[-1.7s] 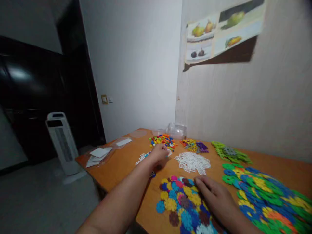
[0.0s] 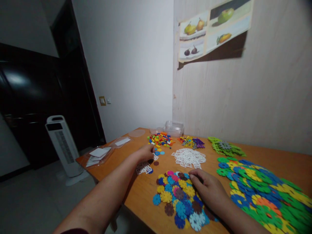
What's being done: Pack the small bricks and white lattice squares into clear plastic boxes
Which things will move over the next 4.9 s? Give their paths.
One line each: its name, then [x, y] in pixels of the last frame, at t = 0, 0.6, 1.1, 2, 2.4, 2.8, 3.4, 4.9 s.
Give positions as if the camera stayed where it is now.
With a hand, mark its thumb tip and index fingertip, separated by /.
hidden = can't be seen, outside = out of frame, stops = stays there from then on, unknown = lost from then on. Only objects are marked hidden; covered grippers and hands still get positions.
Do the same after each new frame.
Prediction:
brown flower disc: [156, 163] [156, 163] [156, 163] [156, 163] [156, 163] [156, 163] [156, 163] [175, 162]
left hand: [151, 158]/[153, 154] [157, 155]/[159, 152] [153, 160]/[156, 157] [176, 152]/[174, 151] [173, 147]/[173, 146] [138, 141]/[139, 146] [136, 143]/[141, 148] [139, 143]/[143, 147]
right hand: [192, 175]/[189, 179] [192, 176]/[189, 178] [192, 177]/[189, 178] [193, 176]/[189, 179] [192, 177]/[188, 178] [193, 176]/[190, 176] [191, 173]/[191, 176] [176, 166]/[180, 166]

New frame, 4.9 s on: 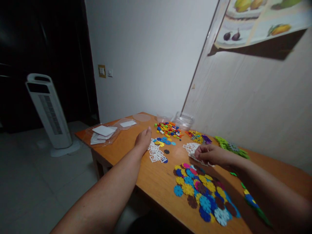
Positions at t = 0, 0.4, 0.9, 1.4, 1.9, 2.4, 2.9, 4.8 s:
dark brown flower disc: [167, 151] [166, 151] [180, 155] hidden hidden hidden hidden hidden
white lattice square: hidden hidden hidden [160, 155] [158, 153] [189, 146] hidden hidden
white lattice square: [163, 159] [163, 159] [163, 159] [163, 159] [163, 159] [163, 159] [163, 158] [179, 151]
right hand: [196, 159]/[198, 160] [168, 154]/[170, 151] [181, 155]/[182, 155] [186, 157]/[189, 159] [159, 155]/[163, 155] [194, 144]/[194, 149] [161, 154]/[166, 154] [180, 148]/[182, 149]

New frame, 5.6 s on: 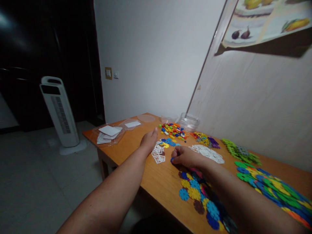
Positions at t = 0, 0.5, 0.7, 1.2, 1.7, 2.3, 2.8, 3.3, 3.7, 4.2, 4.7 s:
white lattice square: hidden hidden hidden [162, 150] [167, 147] [199, 147] hidden hidden hidden hidden hidden
white lattice square: hidden hidden hidden hidden hidden hidden [157, 148] [164, 145] [197, 147] hidden hidden
right hand: [174, 163]/[175, 159] [191, 159]/[192, 159] [174, 159]/[173, 157] [164, 151]/[163, 149] [169, 146]/[169, 148] [202, 146]/[202, 150] [160, 149]/[160, 148] [168, 143]/[168, 147] [200, 143]/[200, 145] [167, 148]/[165, 144] [171, 146]/[171, 148]

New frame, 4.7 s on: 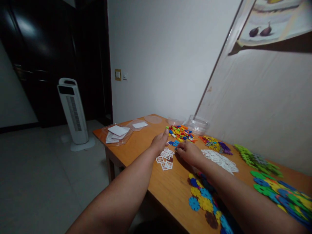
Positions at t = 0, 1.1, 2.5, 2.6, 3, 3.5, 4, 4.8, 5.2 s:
small yellow flower disc: hidden [190, 159] [186, 159] [189, 160] [219, 172] [231, 192] hidden hidden hidden
white lattice square: hidden hidden hidden hidden hidden hidden [174, 156] [211, 151] [212, 156]
left hand: [166, 130]/[169, 138] [166, 130]/[168, 138] [167, 130]/[169, 138] [167, 130]/[169, 138] [166, 129]/[168, 137] [166, 136]/[163, 140] [167, 151]/[164, 151] [198, 143]/[195, 145] [177, 144]/[175, 142]
right hand: [179, 149]/[178, 151] [201, 165]/[209, 171] [187, 161]/[188, 159] [189, 161]/[191, 161] [218, 172]/[222, 177] [232, 199]/[241, 213] [228, 198]/[232, 209] [237, 194]/[244, 208] [232, 196]/[238, 208]

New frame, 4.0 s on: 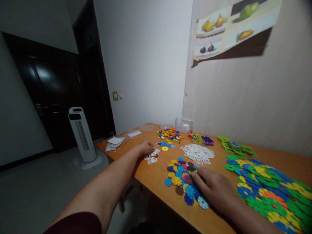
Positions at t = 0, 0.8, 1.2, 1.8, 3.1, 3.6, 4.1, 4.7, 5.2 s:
white lattice square: [155, 151] [183, 143] [184, 147] hidden hidden hidden hidden hidden hidden
left hand: [155, 151]/[153, 151] [180, 140]/[178, 142] [164, 144]/[162, 143] [162, 146]/[159, 143] [164, 145]/[163, 143] [160, 148]/[158, 145] [161, 147]/[159, 144] [170, 135]/[168, 135] [168, 152]/[164, 147]
right hand: [194, 175]/[200, 184] [200, 171]/[209, 181] [198, 173]/[205, 183] [198, 171]/[204, 182] [198, 170]/[206, 180] stops

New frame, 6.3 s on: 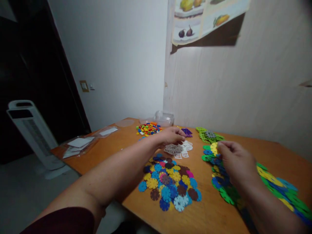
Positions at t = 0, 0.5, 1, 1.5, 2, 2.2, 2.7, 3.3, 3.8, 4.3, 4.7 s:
large blue flower disc: hidden [143, 139] [146, 138] [208, 149] hidden hidden hidden hidden hidden hidden hidden
large blue flower disc: hidden [147, 142] [147, 142] [147, 142] [151, 140] [153, 140] [157, 139] [229, 148] hidden hidden hidden
left hand: [183, 142]/[183, 139] [144, 144]/[141, 141] [148, 139]/[146, 138] [193, 149]/[193, 145] [148, 144]/[146, 142] [149, 144]/[146, 142] [157, 140]/[155, 140] [185, 140]/[183, 138] [149, 136]/[148, 137] [153, 145]/[151, 144] [154, 146]/[152, 144]

